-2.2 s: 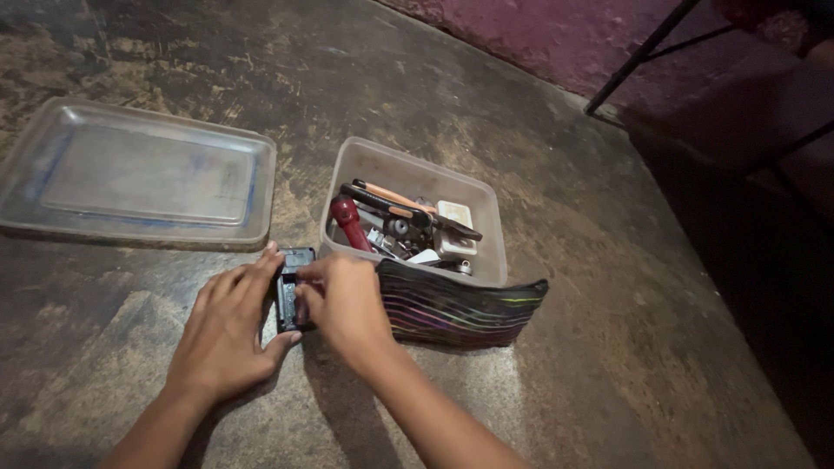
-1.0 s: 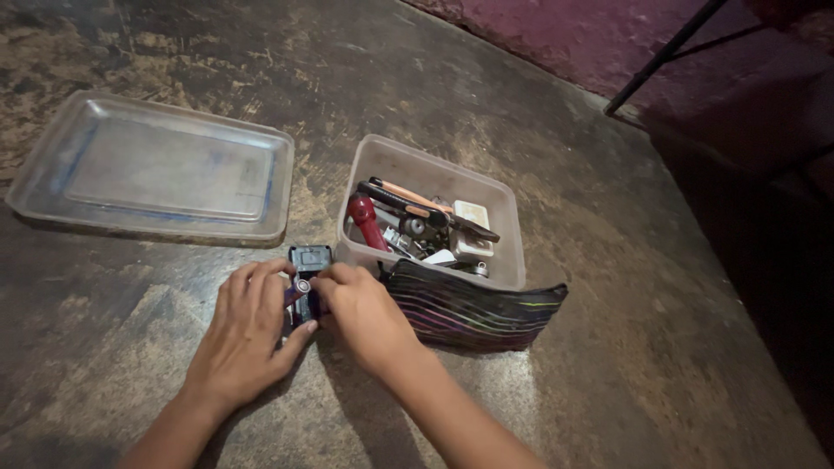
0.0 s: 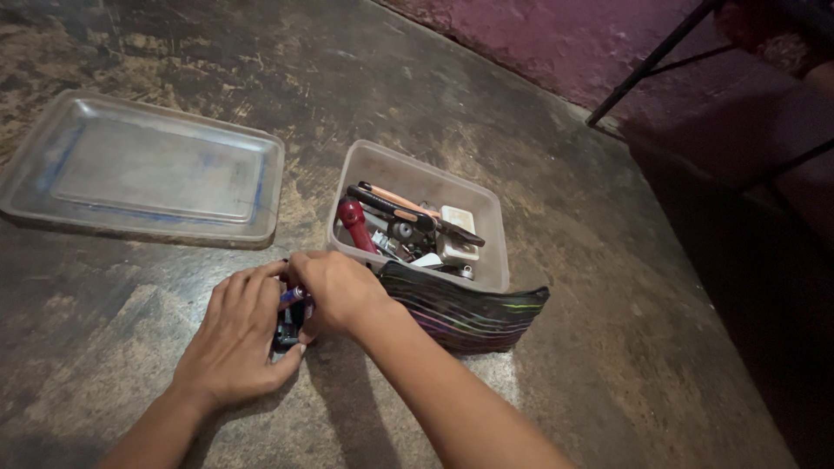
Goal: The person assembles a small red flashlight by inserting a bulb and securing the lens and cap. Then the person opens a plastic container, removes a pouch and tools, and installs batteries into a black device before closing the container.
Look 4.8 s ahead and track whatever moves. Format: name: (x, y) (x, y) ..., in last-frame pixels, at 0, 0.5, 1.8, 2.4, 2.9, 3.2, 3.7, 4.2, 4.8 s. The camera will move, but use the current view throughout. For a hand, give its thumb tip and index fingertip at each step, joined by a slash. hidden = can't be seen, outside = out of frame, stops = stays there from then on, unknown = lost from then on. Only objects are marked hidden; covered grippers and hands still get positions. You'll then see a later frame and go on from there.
black battery-powered device: (291, 313) (292, 312) (293, 310) (296, 313) (293, 310) (291, 313) (290, 312) (292, 297) (328, 315)
blue AA battery: (291, 297) (290, 304) (291, 313) (295, 313) (289, 308) (290, 304) (290, 323) (299, 328) (315, 337)
left hand: (298, 346)/(280, 280) (298, 351)/(282, 285) (301, 359)/(286, 279) (306, 362)/(287, 287) (294, 355)/(278, 293) (311, 367)/(277, 280) (326, 366)/(280, 255) (287, 341)/(271, 258) (349, 383)/(305, 243)
right hand: (307, 336)/(298, 280) (311, 340)/(296, 286) (310, 344)/(315, 292) (309, 330)/(317, 307) (298, 324)/(303, 290) (297, 311)/(303, 293) (290, 302)/(285, 287) (295, 345)/(283, 326) (388, 286)/(373, 263)

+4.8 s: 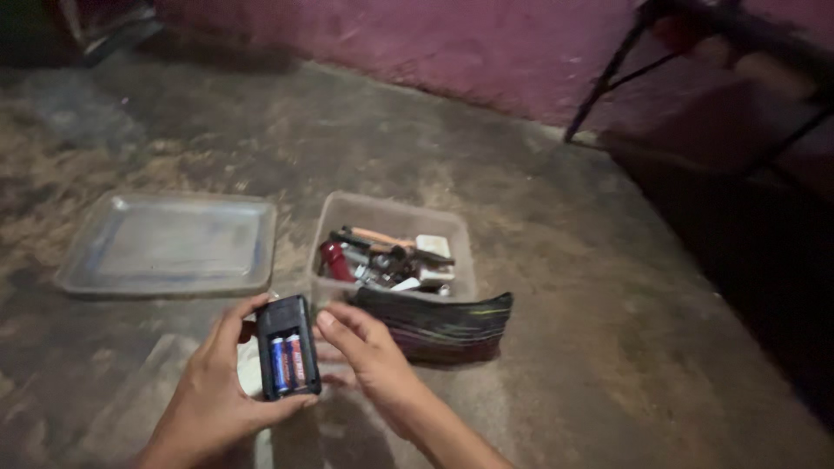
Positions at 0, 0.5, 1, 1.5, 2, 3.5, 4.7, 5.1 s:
black battery-powered device: (288, 347) (422, 263) (409, 225) (398, 271) (402, 288) hidden hidden hidden
blue AA battery: (279, 365) (412, 283) hidden hidden hidden hidden hidden hidden
red and blue AA battery: (296, 361) (423, 282) hidden hidden hidden hidden hidden hidden
black pouch with colorful stripes: (433, 328) (433, 328) (433, 328) (433, 328) (433, 328) (393, 264) (377, 252) (377, 252)
clear plastic lid: (175, 245) (175, 245) (175, 245) (175, 245) (175, 245) (175, 245) (153, 283) (237, 180)
left hand: (310, 399)/(264, 293) (389, 202)/(384, 211) (351, 170)/(358, 181) (352, 236)/(353, 226) (356, 280)/(354, 262) (344, 225)/(344, 225) (175, 322)/(196, 299) (210, 218)/(198, 203)
right hand: (328, 314)/(325, 301) (460, 255)/(430, 226) (420, 224)/(408, 210) (411, 296)/(395, 251) (405, 308)/(396, 270) (438, 245)/(440, 248) (296, 247)/(296, 225) (303, 169)/(353, 160)

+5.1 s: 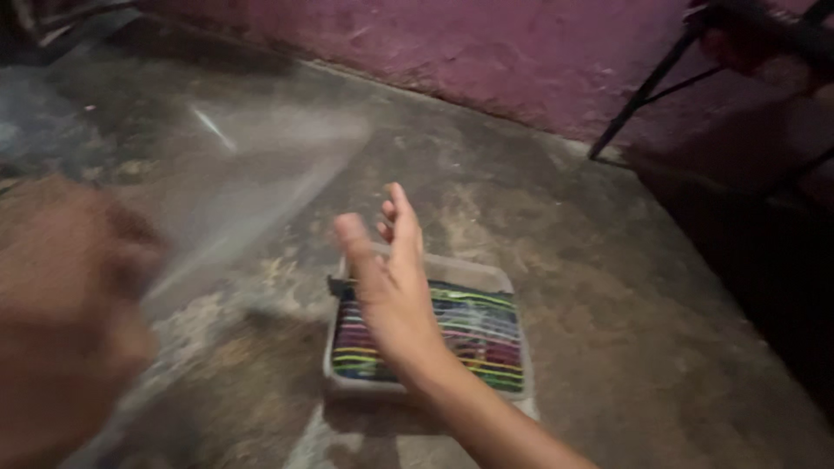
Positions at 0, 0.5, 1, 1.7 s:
clear plastic lid: (241, 195) (437, 275) (427, 300) (429, 291)
clear plastic container: (427, 332) (427, 332) (427, 332) (475, 267)
left hand: (218, 276)/(203, 251) (338, 230)/(338, 256) (363, 306)/(329, 261) (394, 274)/(353, 233)
right hand: (350, 225)/(398, 195) (530, 261)/(518, 262) (484, 261)/(497, 245) (491, 271)/(511, 268)

